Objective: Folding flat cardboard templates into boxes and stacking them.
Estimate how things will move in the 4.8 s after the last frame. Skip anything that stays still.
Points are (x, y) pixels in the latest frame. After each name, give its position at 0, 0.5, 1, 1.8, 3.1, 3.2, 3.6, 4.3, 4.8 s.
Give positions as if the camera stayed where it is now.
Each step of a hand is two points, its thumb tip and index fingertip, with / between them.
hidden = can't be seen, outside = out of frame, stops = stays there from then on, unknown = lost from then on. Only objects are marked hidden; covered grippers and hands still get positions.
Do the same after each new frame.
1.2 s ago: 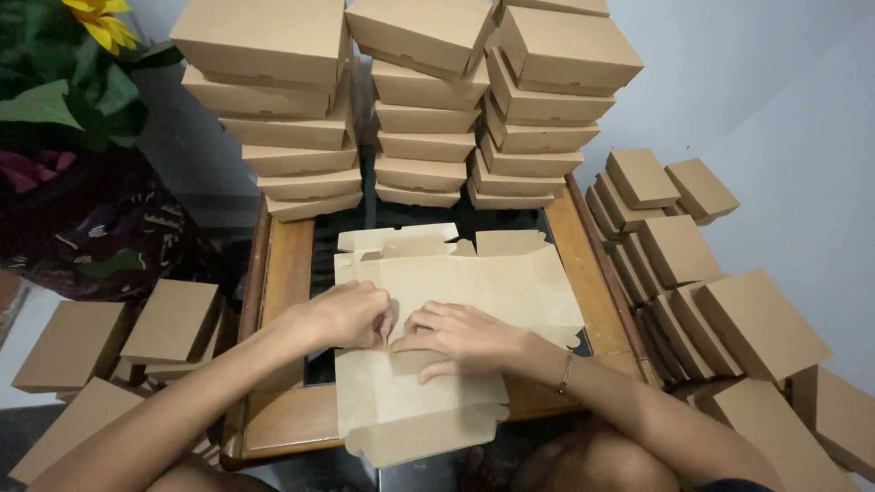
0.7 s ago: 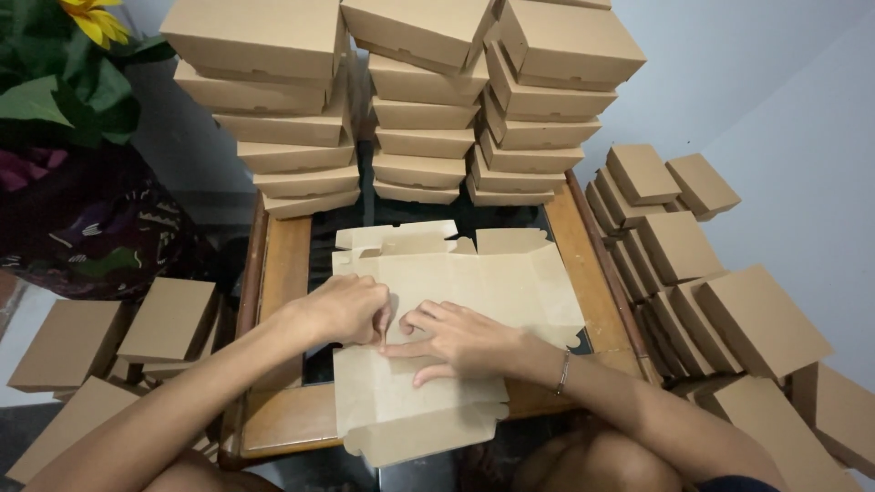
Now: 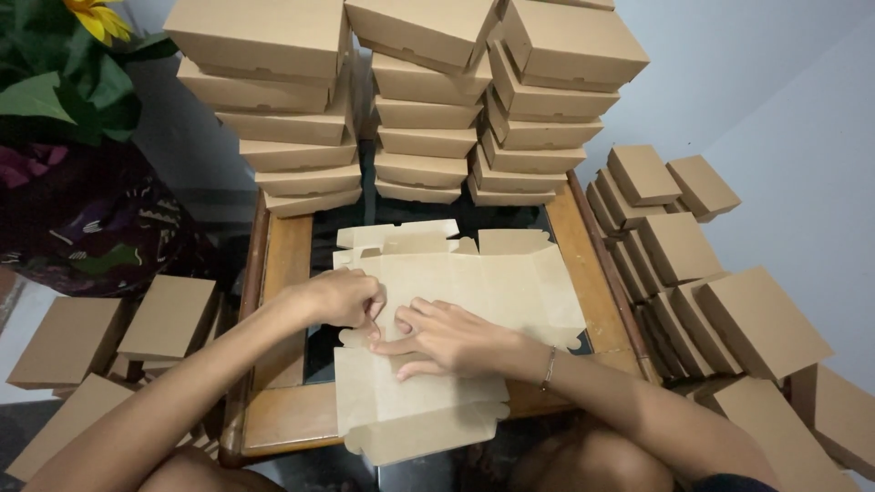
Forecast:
flat cardboard box template: (418, 395) (416, 391) (422, 387) (417, 384) (411, 369) stops
left hand: (371, 335)/(366, 324) (373, 319)/(368, 317) (380, 319)/(373, 314) (413, 365)/(401, 350) (394, 329)/(391, 312) (388, 325)/(382, 302) (375, 318)/(366, 302) (370, 314)/(358, 298) (371, 292)/(358, 297)
right hand: (400, 377)/(379, 346) (382, 376)/(355, 341) (418, 372)/(397, 343) (433, 357)/(422, 346) (428, 318)/(445, 306) (429, 319)/(445, 304) (426, 322)/(441, 303) (408, 328)/(428, 299) (383, 325)/(408, 296)

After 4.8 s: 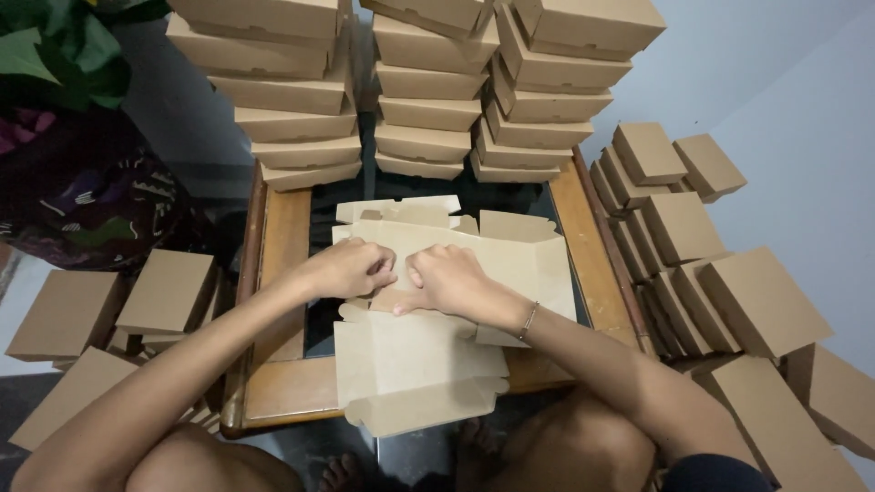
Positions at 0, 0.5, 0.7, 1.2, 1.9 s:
left hand: (389, 280)/(376, 285) (392, 273)/(383, 283) (393, 275)/(385, 282) (404, 279)/(386, 282) (406, 307)/(379, 291)
right hand: (399, 315)/(426, 287) (387, 313)/(415, 291) (383, 311)/(413, 291) (401, 314)/(435, 284) (433, 325)/(458, 293)

